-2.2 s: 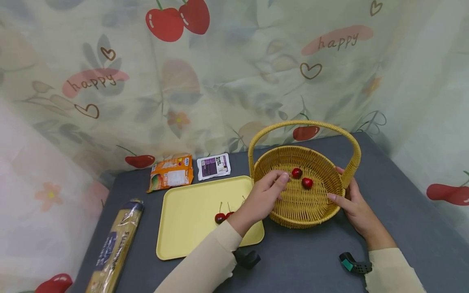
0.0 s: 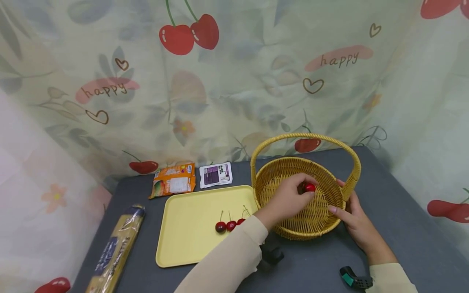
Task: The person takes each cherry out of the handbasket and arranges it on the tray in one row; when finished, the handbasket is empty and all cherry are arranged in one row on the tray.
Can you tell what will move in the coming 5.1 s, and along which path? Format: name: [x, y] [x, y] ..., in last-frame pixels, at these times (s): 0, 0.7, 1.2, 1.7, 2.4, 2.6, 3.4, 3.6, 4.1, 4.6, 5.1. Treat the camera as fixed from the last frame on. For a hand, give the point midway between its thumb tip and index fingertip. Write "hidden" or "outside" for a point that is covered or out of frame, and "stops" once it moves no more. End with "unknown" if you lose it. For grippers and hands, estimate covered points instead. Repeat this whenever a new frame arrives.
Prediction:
red cherry: [310, 188] [278, 199] [261, 208] [229, 215] [205, 222] [203, 224] [209, 229] stops
left hand: [313, 187] [283, 196] [265, 204] [234, 211] [210, 217] [208, 218] [213, 223] [213, 222] [211, 221] [206, 212] [237, 200]

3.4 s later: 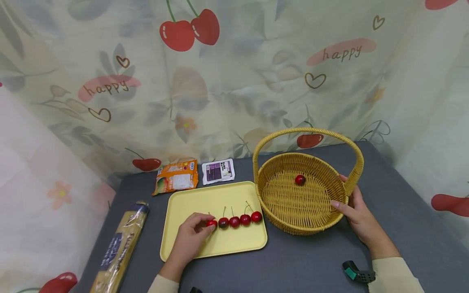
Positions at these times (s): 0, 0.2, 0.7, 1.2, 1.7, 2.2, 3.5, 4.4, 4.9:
left hand: [216, 219] [216, 218] [214, 217] [208, 209] [239, 197] [266, 184] [303, 159] [302, 184] [303, 175]

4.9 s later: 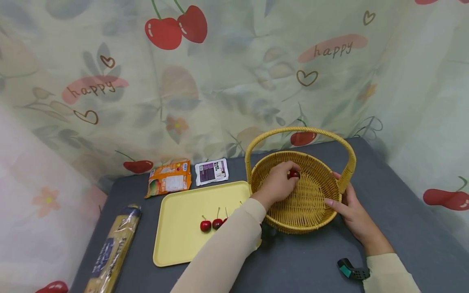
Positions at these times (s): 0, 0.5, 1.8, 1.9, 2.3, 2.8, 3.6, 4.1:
red cherry: [294, 174] [289, 178] [213, 200] [208, 203] [190, 213] [181, 222] [191, 227] [193, 228]
left hand: [297, 173] [294, 178] [217, 195] [212, 197] [196, 206] [188, 215] [196, 220] [197, 221]

